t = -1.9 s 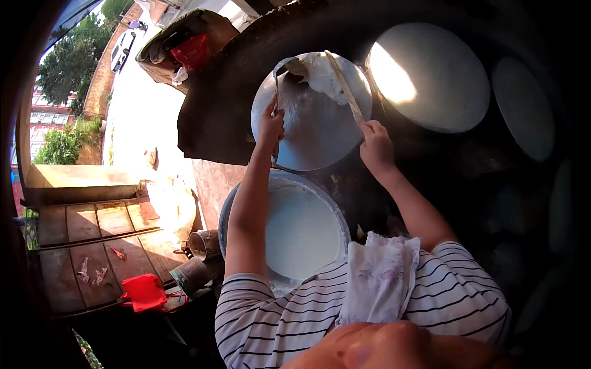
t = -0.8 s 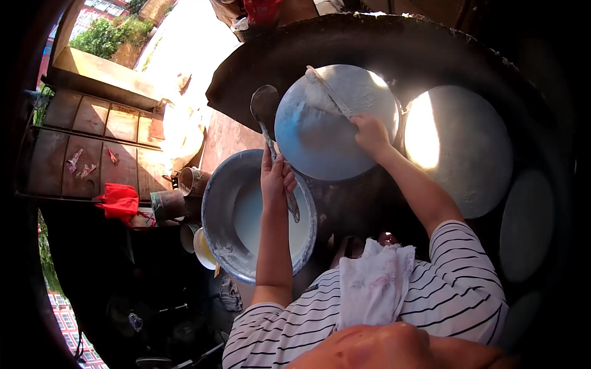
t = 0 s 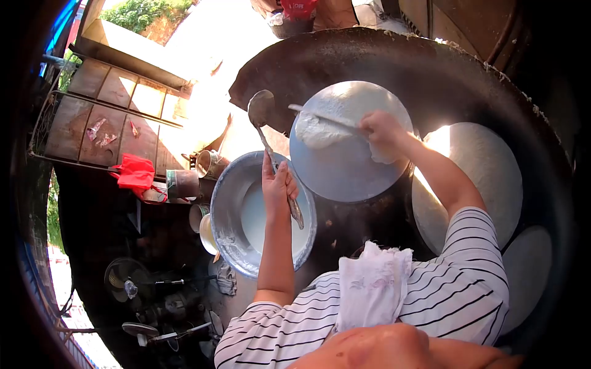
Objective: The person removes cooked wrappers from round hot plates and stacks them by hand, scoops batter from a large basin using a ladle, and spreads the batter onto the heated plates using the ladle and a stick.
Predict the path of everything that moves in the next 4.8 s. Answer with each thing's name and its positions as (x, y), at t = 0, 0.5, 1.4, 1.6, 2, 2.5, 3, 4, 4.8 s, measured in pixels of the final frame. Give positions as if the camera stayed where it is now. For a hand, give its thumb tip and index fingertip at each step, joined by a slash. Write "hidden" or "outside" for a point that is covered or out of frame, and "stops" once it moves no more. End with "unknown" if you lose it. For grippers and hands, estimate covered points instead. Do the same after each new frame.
metal ladle: (269, 150) (258, 162) (181, 217) (159, 225) (162, 224) (207, 211) (289, 182) (322, 173) (307, 223)
flat wooden spreading stick: (332, 121) (332, 157) (283, 187) (300, 205) (324, 208) (361, 200) (411, 178) (363, 205) (362, 325)
left hand: (284, 161)/(269, 147) (270, 179)/(261, 164) (191, 238)/(182, 214) (176, 246)/(162, 222) (182, 246)/(166, 220) (229, 237)/(208, 205) (304, 216)/(297, 179) (329, 167)/(322, 178) (307, 213)/(306, 216)
right hand: (371, 133)/(363, 127) (380, 157)/(366, 153) (288, 205)/(292, 197) (297, 222)/(302, 217) (319, 218)/(325, 210) (362, 226)/(367, 214) (405, 220)/(411, 206) (359, 235)/(361, 225) (355, 343)/(366, 337)

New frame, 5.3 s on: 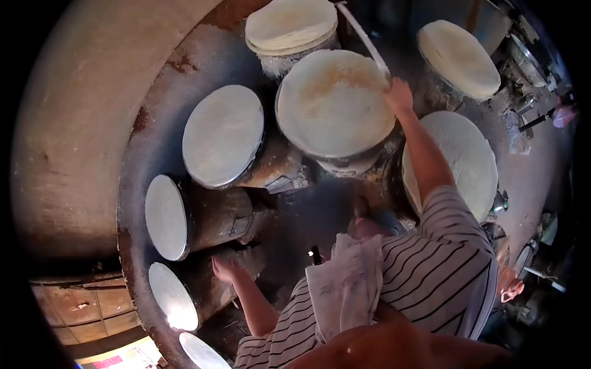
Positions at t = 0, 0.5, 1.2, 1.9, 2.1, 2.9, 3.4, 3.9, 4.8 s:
flat wooden spreading stick: (368, 44) (355, 31) (381, 69) (363, 103) (370, 110) (506, 191) (508, 215) (518, 159) (413, 18)
round wrapper with brown patch: (335, 101) (340, 101) (337, 123) (348, 117) stops
round pale wrapper: (457, 166) (457, 166) (457, 166) (457, 166) (457, 166) (455, 175) (464, 170) (479, 145) (286, 74)
left hand: (214, 257)/(214, 256) (310, 61)/(306, 50) (284, 90)/(285, 91) (254, 144)/(254, 138) (247, 161)/(248, 155) (435, 226)/(441, 221) (463, 207)/(462, 207) (511, 153)/(515, 150) (212, 25)/(207, 18)
right hand: (387, 90)/(392, 83) (383, 79)/(388, 78) (416, 117)/(414, 109) (393, 137)/(392, 127) (401, 143)/(401, 136) (495, 230)/(491, 229) (495, 242)/(493, 240) (515, 164)/(506, 171) (400, 12)/(403, 18)

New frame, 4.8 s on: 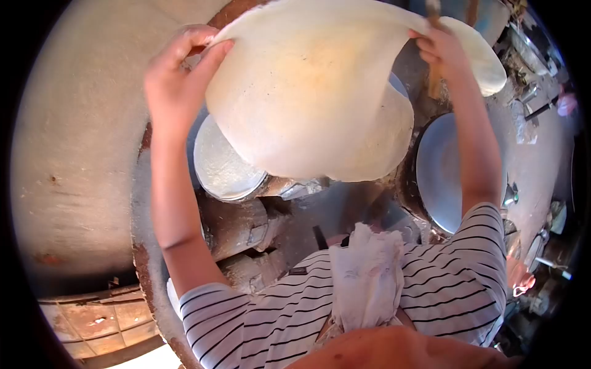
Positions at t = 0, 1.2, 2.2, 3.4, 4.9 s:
metal ladle: hidden hidden hidden (315, 356) outside
flat wooden spreading stick: (433, 28) (440, 56) (427, 48) outside outside
round wrapper with brown patch: (377, 138) (375, 82) hidden hidden hidden
round pale wrapper: (303, 88) (374, 76) (295, 27) hidden hidden
left hand: (227, 45)/(220, 37) (343, 63)/(342, 53) (258, 40)/(256, 48) (312, 354)/(312, 361) outside
right hand: (420, 21)/(423, 27) (438, 89)/(431, 88) (421, 84)/(418, 93) (280, 368)/(277, 368) outside

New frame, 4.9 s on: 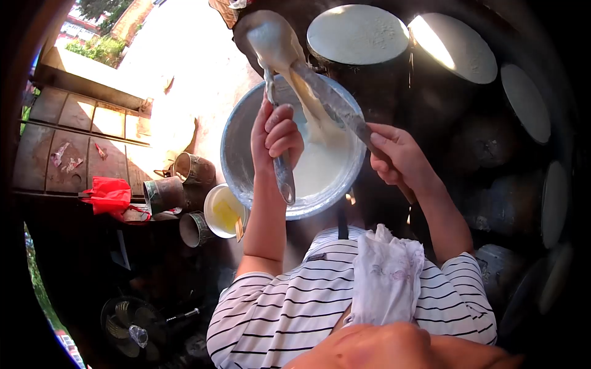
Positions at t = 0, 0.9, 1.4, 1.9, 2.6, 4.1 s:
metal ladle: (273, 100) (396, 150) hidden (519, 336) (535, 313) (551, 279)
flat wooden spreading stick: (351, 122) (428, 198) (496, 323) (495, 332) (518, 327) (528, 317)
left hand: (268, 100)/(267, 122) (391, 146)/(394, 146) unknown
right hand: (375, 135)/(360, 128) (422, 250)/(418, 235) (463, 332)/(469, 335) (491, 324)/(490, 328) (512, 315)/(514, 319) (515, 323)/(520, 321)

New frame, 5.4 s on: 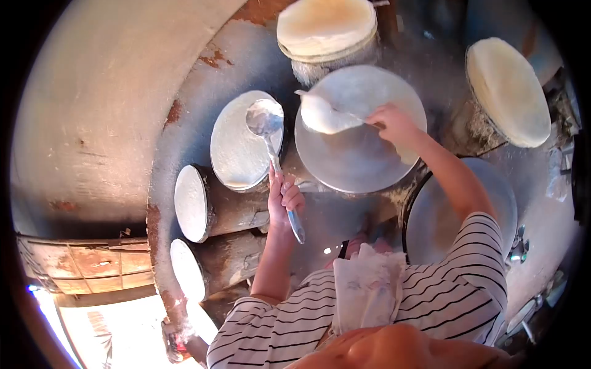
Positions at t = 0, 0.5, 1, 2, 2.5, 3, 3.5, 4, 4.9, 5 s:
metal ladle: (275, 163) (265, 180) (299, 198) (209, 214) (209, 211) (296, 196) (320, 159) (312, 168) (248, 186) (247, 180)
flat wooden spreading stick: (339, 112) (349, 133) (368, 126) (327, 194) (361, 195) (385, 170) (410, 194) (373, 185) (344, 210) (357, 158)
left hand: (274, 173)/(276, 165) (275, 189)/(264, 173) (307, 212)/(297, 193) (208, 219)/(209, 208) (213, 224)/(213, 206) (300, 211)/(304, 185) (320, 158)/(311, 169) (316, 155)/(305, 166) (244, 185)/(237, 198) (243, 176)/(237, 188)
right hand: (385, 125)/(375, 118) (400, 137)/(388, 132) (412, 137)/(401, 129) (319, 216)/(329, 206) (356, 234)/(362, 224) (388, 203)/(395, 186) (409, 222)/(415, 207) (391, 224)/(391, 210) (352, 228)/(360, 212) (373, 204)/(380, 186)

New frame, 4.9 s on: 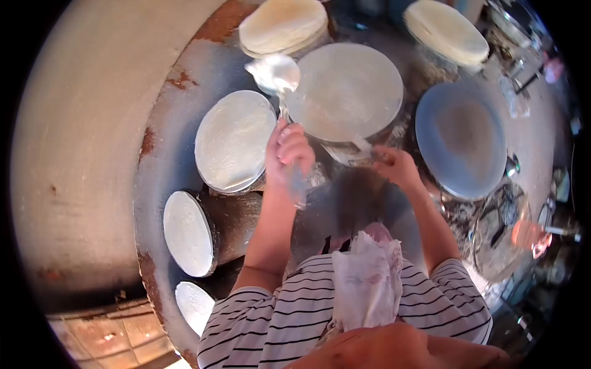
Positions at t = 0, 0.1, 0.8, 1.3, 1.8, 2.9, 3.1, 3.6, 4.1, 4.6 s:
metal ladle: (284, 117) (278, 119) (343, 150) (517, 179) (509, 160) (483, 129) (482, 126) (456, 122) (457, 134) (466, 158)
flat wooden spreading stick: (365, 148) (357, 102) (360, 134) (514, 194) (499, 184) (503, 181) (505, 161) (491, 153) (488, 133) (488, 133)
left hand: (278, 121)/(275, 135) (272, 118)/(269, 131) (329, 132)/(325, 169) (516, 172)/(514, 185) (512, 157)/(510, 161) (483, 140)/(483, 127) (484, 137)/(484, 121) (458, 135)/(457, 117) (464, 141)/(455, 122) (473, 172)/(461, 153)
right hand: (380, 160)/(380, 144) (387, 134)/(384, 120) (392, 150)/(385, 143) (502, 225)/(507, 216) (485, 209)/(494, 198) (481, 211)/(490, 202) (489, 194)/(496, 182) (480, 186)/(484, 175) (486, 168)/(486, 157) (496, 167)/(493, 156)

